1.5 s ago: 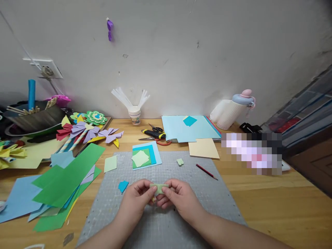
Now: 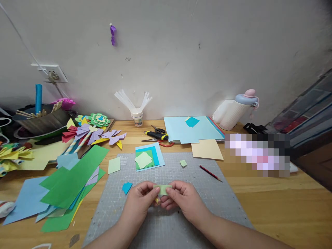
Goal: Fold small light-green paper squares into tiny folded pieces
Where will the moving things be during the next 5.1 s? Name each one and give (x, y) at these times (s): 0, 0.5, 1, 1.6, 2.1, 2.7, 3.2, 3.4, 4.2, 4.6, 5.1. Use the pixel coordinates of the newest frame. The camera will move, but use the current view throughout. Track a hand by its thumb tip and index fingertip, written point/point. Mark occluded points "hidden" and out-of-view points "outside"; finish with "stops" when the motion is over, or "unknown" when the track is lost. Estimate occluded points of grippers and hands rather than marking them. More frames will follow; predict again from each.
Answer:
small light-green paper square: (163, 190) (163, 190) (164, 190) (163, 191) (164, 208) (164, 200) (165, 201) (165, 200) (165, 202) (165, 203) (164, 197)
left hand: (163, 187)/(158, 194) (163, 188)/(158, 194) (163, 188)/(157, 195) (163, 188)/(157, 195) (168, 203)/(160, 204) (167, 199)/(156, 205) (165, 197)/(154, 202) (163, 195)/(156, 202) (163, 194)/(156, 200) (159, 191)/(156, 205) (168, 198)/(165, 208)
right hand: (165, 186)/(165, 195) (166, 187)/(166, 195) (165, 186)/(166, 195) (165, 187)/(166, 195) (166, 206)/(168, 211) (168, 199)/(172, 206) (168, 200)/(173, 206) (168, 200)/(173, 206) (167, 200)/(173, 207) (167, 203)/(172, 208) (166, 197)/(171, 206)

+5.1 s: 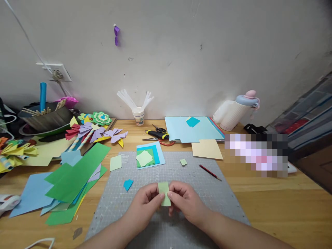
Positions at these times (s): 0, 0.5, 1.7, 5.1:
left hand: (168, 194)/(165, 204) (165, 189)/(156, 201) (161, 187)/(159, 185) (156, 197)/(160, 184)
right hand: (167, 193)/(171, 202) (168, 188)/(171, 197) (166, 190)/(172, 195) (168, 187)/(170, 191)

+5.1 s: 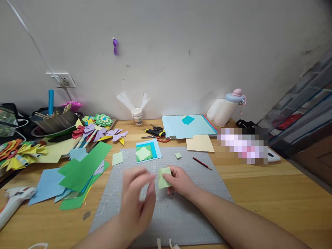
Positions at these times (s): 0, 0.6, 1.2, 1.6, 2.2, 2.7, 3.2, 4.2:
small light-green paper square: (164, 178) (163, 172) (162, 168) (161, 168) (159, 166) (158, 170) (164, 174) (162, 180)
left hand: (152, 180)/(154, 168) (152, 179)/(156, 177) (160, 178)/(160, 174) (158, 175)/(158, 178) (158, 174)/(154, 175) (153, 166)/(150, 163) (157, 180)/(160, 172) (158, 184)/(157, 190)
right hand: (163, 175)/(165, 178) (164, 169)/(162, 171) (166, 168)/(166, 160) (167, 167)/(166, 160) (163, 172)/(165, 174) (164, 173)/(166, 172) (166, 169)/(164, 161) (169, 183)/(170, 186)

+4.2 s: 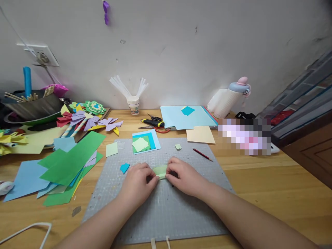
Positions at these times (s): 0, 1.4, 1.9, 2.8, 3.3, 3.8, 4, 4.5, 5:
left hand: (157, 176)/(155, 183) (155, 175)/(154, 178) (157, 197)/(164, 181) (156, 197)/(164, 180) (157, 196)/(163, 181) (159, 196)/(164, 180) (158, 195)/(164, 180) (155, 196)/(159, 185) (152, 185)/(154, 190)
right hand: (169, 175)/(169, 179) (169, 173)/(169, 175) (170, 173)/(169, 176) (169, 173)/(169, 175) (168, 179)/(166, 185) (171, 185)/(169, 187) (174, 184)/(173, 188) (174, 182)/(175, 190) (172, 172)/(173, 175)

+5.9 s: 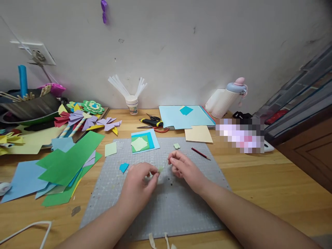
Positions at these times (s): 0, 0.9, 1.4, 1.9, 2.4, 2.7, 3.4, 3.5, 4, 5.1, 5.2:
small light-green paper square: (160, 170) (162, 170) (160, 166) (161, 172) (161, 173) (160, 172) (160, 171) (160, 171) (160, 171) (160, 163) (160, 164)
left hand: (156, 173)/(156, 177) (156, 170)/(156, 163) (153, 164)/(152, 159) (156, 178)/(162, 180) (153, 192)/(161, 184) (153, 194)/(161, 183) (155, 197)/(163, 180) (155, 195)/(163, 180) (156, 196)/(164, 181) (162, 189)/(166, 175) (159, 189)/(168, 179)
right hand: (170, 160)/(170, 163) (164, 172)/(165, 165) (168, 176)/(161, 172) (166, 180)/(164, 181) (168, 180)/(167, 181) (166, 175)/(167, 176) (169, 173)/(168, 175) (169, 173)/(168, 175) (169, 173)/(168, 174) (166, 164)/(167, 167) (165, 166)/(167, 169)

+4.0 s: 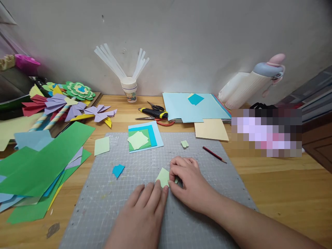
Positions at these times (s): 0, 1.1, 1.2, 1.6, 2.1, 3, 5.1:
small light-green paper square: (164, 178) (164, 168) (164, 169) (166, 170) (167, 171) stops
left hand: (158, 212)/(168, 190) (167, 204)/(172, 184) (163, 204)/(173, 188) unknown
right hand: (175, 181)/(174, 183) (172, 171)/(173, 174) (171, 172)/(173, 175) (174, 174)/(175, 176) stops

